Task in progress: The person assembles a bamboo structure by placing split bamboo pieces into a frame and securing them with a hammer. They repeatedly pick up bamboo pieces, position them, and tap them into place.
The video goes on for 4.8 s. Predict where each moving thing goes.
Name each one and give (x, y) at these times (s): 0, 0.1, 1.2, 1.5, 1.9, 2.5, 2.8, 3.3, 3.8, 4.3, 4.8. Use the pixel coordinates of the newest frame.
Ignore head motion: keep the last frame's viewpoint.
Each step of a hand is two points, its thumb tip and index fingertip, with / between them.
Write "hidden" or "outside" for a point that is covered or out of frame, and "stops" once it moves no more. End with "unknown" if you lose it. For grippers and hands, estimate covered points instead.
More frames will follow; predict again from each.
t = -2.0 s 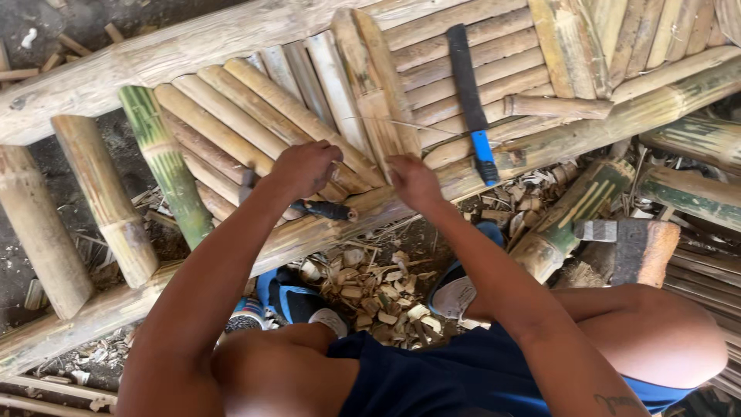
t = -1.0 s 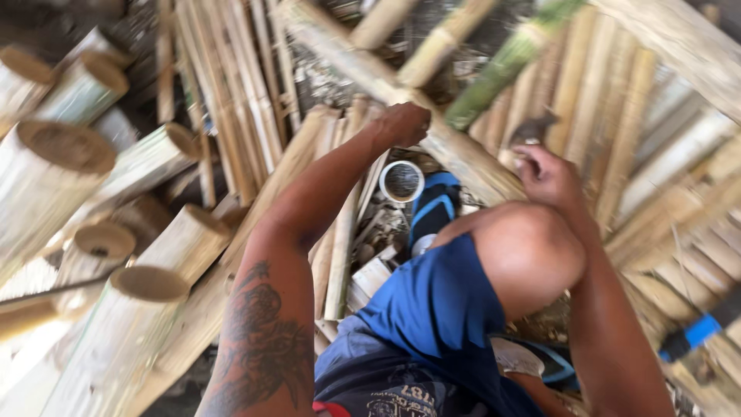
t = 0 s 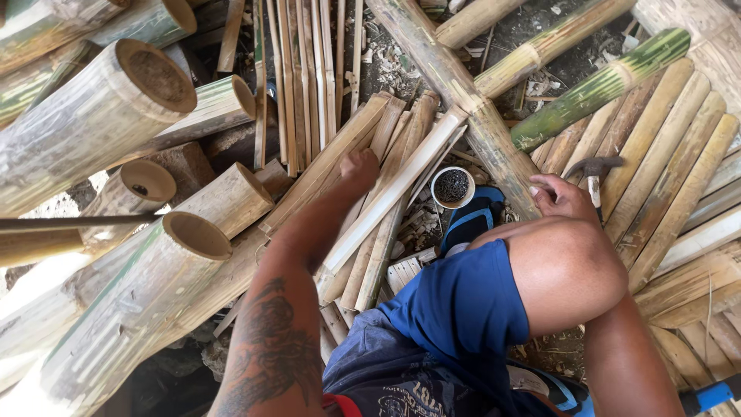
blue-handled machete: (720, 392) (720, 392) (720, 392) (720, 392) (720, 392) (720, 392) (720, 392) outside outside outside outside
tan split bamboo slat: (333, 158) (333, 160) (495, 97) outside outside outside outside outside (698, 411) (695, 410) (685, 399)
left hand: (371, 171)/(365, 156) (366, 165)/(363, 153) (499, 94)/(507, 92) (715, 171)/(737, 179) (732, 268)/outside (721, 257)/(715, 250) (716, 229)/(709, 215) (726, 346)/(731, 322) (639, 380)/(655, 376) (630, 374)/(651, 373) (622, 363)/(643, 362)
right hand: (531, 190)/(532, 178) (530, 191)/(530, 179) (597, 182)/(632, 151) (670, 258)/(714, 241) (730, 335)/outside (700, 311)/outside (695, 302)/(730, 306) outside outside outside outside

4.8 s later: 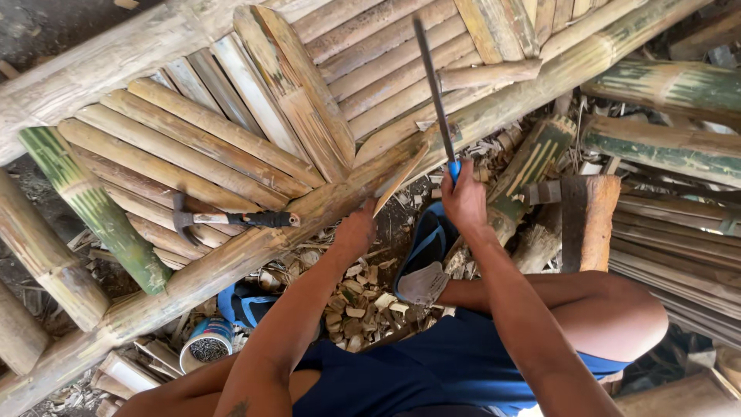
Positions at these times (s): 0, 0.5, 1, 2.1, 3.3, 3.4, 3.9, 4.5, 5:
blue-handled machete: (438, 102) (386, 103) (311, 109) (343, 104) (338, 110) (334, 105) (310, 174) (308, 168) (322, 185)
tan split bamboo slat: (388, 195) (324, 175) (246, 129) (245, 128) (247, 129) (248, 128) (243, 126) stops
left hand: (373, 223)/(372, 203) (326, 166)/(320, 159) (233, 146)/(247, 112) (253, 147)/(269, 119) (255, 143)/(273, 120) (251, 145)/(273, 122) (252, 138)/(271, 122) (251, 141)/(270, 122) (247, 147)/(272, 120)
right hand: (449, 175)/(459, 167) (388, 176)/(396, 165) (330, 167)/(335, 155) (334, 160)/(339, 152) (337, 163)/(342, 157) (339, 167)/(341, 155) (330, 231)/(336, 209) (326, 223)/(332, 203) (347, 246)/(353, 228)

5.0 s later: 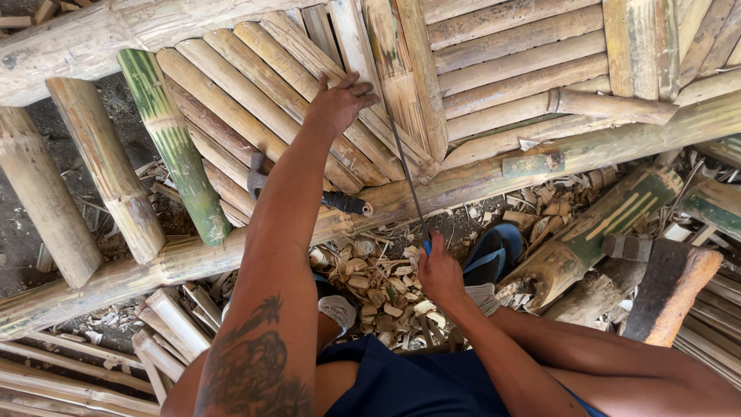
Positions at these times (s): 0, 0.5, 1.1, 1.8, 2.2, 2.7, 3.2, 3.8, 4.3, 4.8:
blue-handled machete: (408, 180) (444, 240) (573, 137) (545, 135) (545, 128) (551, 118) (546, 123) (551, 157) (632, 137) (639, 132)
tan split bamboo slat: (347, 95) (351, 94) (504, 205) (507, 202) (494, 223) (506, 217) (503, 222) (456, 172) (471, 175) (476, 175)
left hand: (343, 122)/(376, 99) (361, 105)/(375, 98) (493, 233)/(483, 206) (492, 227)/(486, 210) (508, 231)/(499, 210) (504, 241)/(499, 225) (499, 247)/(488, 240) (470, 179)/(487, 162) (495, 187)/(505, 167) (502, 186)/(504, 180)
right hand: (423, 252)/(432, 235) (452, 298)/(463, 277) (550, 217)/(560, 214) (538, 207)/(555, 198) (545, 196)/(559, 191) (556, 192)/(573, 185) (551, 203)/(566, 199) (548, 222)/(559, 212) (612, 213)/(622, 209) (622, 216)/(620, 216)

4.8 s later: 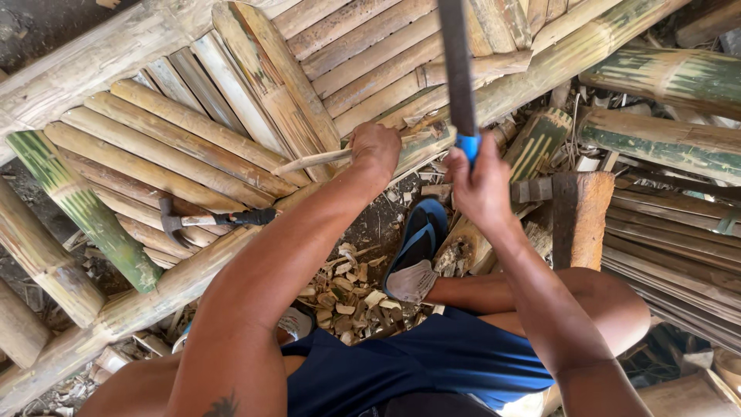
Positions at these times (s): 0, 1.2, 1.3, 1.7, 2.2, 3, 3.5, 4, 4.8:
blue-handled machete: (460, 75) (452, 82) (434, 87) (402, 105) (374, 81) stops
tan split bamboo slat: (353, 151) (346, 148) (346, 146) (262, 133) (163, 111) (156, 101) (154, 105) stops
left hand: (378, 154)/(380, 148) (377, 145)/(377, 149) (371, 152)/(369, 151) (305, 146)/(310, 132) (218, 120)/(226, 101) (195, 113)/(159, 79) (194, 113)/(159, 82) (190, 113)/(160, 82) (186, 118)/(154, 81)
right hand: (457, 150)/(462, 151) (444, 149)/(453, 141) (436, 154)/(446, 146) (417, 164)/(432, 148) (266, 146)/(262, 116) (257, 145)/(255, 122) (254, 147)/(256, 125) stops

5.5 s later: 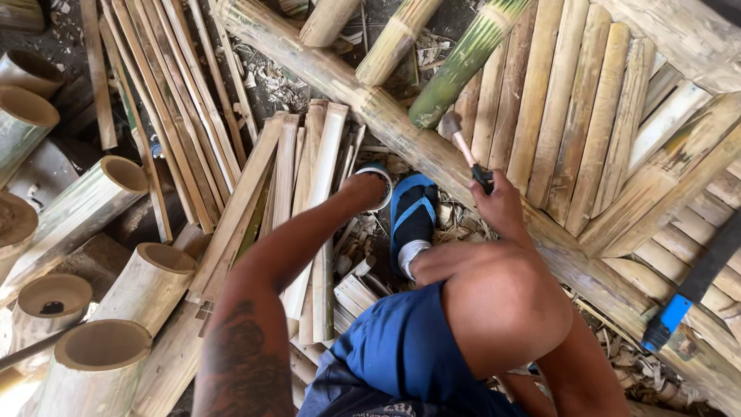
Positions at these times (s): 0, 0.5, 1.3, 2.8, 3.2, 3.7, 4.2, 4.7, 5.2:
claw hammer: (467, 153) (496, 173) (654, 242) (634, 216) (603, 225) (494, 175) (479, 173) (560, 128) (662, 52)
tan split bamboo slat: (622, 127) (622, 127) (676, 108) (627, 113) (611, 111) stops
left hand: (376, 194)/(373, 195) (368, 178)/(372, 175) (632, 181)/(636, 179) (614, 170)/(647, 167) (579, 131)/(603, 134) (367, 182)/(371, 183) (367, 189)/(366, 190) (409, 136)/(406, 132) outside
right hand: (470, 183)/(485, 186) (497, 204)/(506, 203) (623, 259)/(628, 264) (611, 244)/(614, 247) (585, 246)/(585, 253) (499, 207)/(504, 208) (482, 197)/(486, 198) (554, 162)/(564, 155) (666, 98)/(678, 57)

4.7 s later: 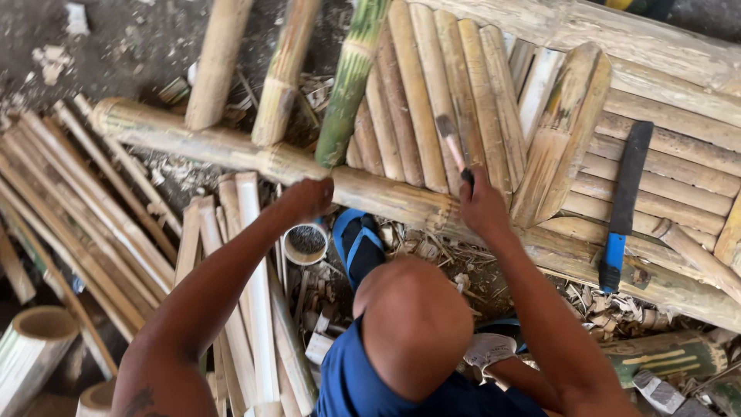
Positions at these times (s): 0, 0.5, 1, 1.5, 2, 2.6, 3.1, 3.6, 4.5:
claw hammer: (456, 153) (519, 55) (558, 38) (544, 32) (529, 67) (564, 23) (582, 80) (560, 55) (472, 191)
left hand: (328, 196)/(324, 193) (488, 13)/(488, 7) (509, 27)/(509, 20) (505, 30)/(506, 23) (495, 41)/(508, 15) (496, 45)/(501, 11) (491, 54)/(499, 17) (481, 51)/(494, 18) (427, 145)/(430, 128)
right hand: (463, 183)/(470, 172) (533, 101)/(528, 66) (542, 93)/(550, 77) (531, 85)/(534, 83) (524, 114)/(532, 98) (542, 72)/(542, 72) (548, 81)/(549, 78) (540, 97)/(543, 97) (482, 241)/(495, 210)

